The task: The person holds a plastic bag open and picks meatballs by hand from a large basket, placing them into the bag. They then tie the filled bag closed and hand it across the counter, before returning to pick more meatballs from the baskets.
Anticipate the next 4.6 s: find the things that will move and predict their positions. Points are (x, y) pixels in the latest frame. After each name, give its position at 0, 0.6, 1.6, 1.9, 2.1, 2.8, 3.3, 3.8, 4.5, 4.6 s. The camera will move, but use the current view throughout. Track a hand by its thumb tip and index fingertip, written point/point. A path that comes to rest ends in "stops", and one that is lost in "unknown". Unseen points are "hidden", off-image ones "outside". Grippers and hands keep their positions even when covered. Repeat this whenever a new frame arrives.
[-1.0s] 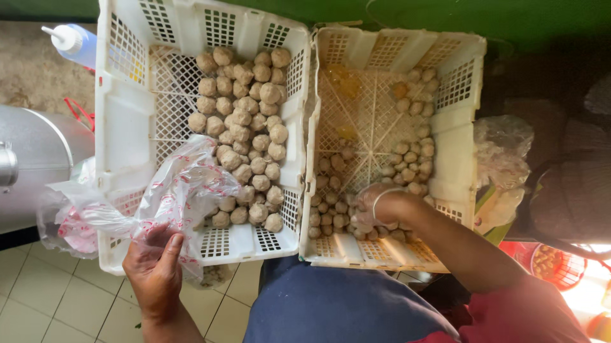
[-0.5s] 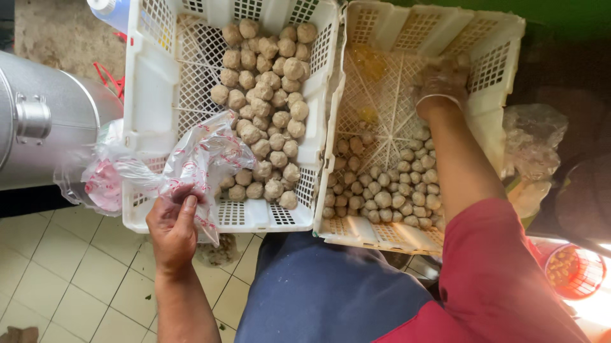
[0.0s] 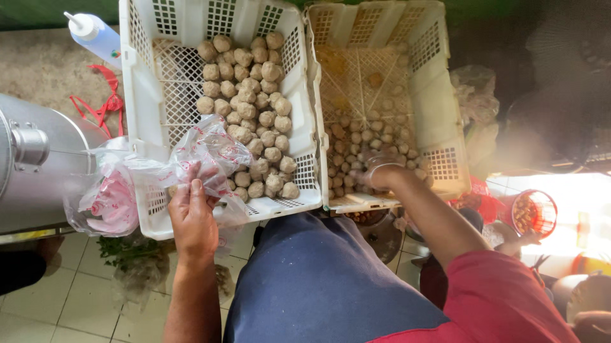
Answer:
clear plastic bag with red print: (202, 162) (248, 154) (246, 172) (241, 194) (235, 191) (254, 174) (212, 185) (222, 191) (106, 326) (119, 323)
squeeze bottle of yellow oil: (97, 39) (97, 39) (97, 39) (97, 39) (97, 39) (97, 39) (102, 31) (255, 63) (326, 105) (327, 120)
left hand: (198, 182)/(201, 162) (262, 180)/(266, 189) (240, 198)/(222, 175) (216, 187)/(212, 174) (182, 183)/(177, 173) (237, 197)/(241, 191) (255, 203)/(253, 203) (221, 254)/(228, 239) outside outside
right hand: (354, 171)/(369, 155) (279, 203)/(278, 183) (269, 142)/(274, 125) (258, 201)/(243, 190) (273, 185)/(258, 176) (100, 34)/outside (42, 20)/(92, 3) (207, 42)/(204, 2) (309, 141)/(308, 119) (310, 119)/(311, 111)

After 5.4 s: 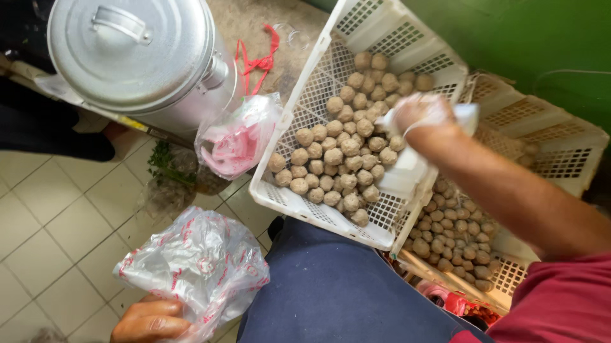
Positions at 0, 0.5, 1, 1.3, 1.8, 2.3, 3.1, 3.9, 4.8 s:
clear plastic bag with red print: (199, 267) (205, 267) (209, 258) (223, 249) (223, 257) (212, 261) (205, 269) (253, 187) (253, 188)
squeeze bottle of yellow oil: (434, 118) (398, 175) (462, 174) (452, 145) (412, 111) outside (255, 23) stops
left hand: (183, 333)/(186, 325) (196, 338)/(191, 322) (198, 327)/(199, 311) (217, 317)/(218, 301) (236, 312)/(232, 301) (221, 314)/(220, 304) (211, 302)/(206, 296) (282, 178)/(275, 173) (279, 180)/(274, 176)
right hand: (413, 113)/(414, 115) (373, 166)/(379, 164) (431, 171)/(435, 169) (428, 138)/(431, 138) (399, 101)/(400, 101) outside (375, 73)/(391, 53) (358, 113)/(368, 85) (353, 116)/(367, 97)

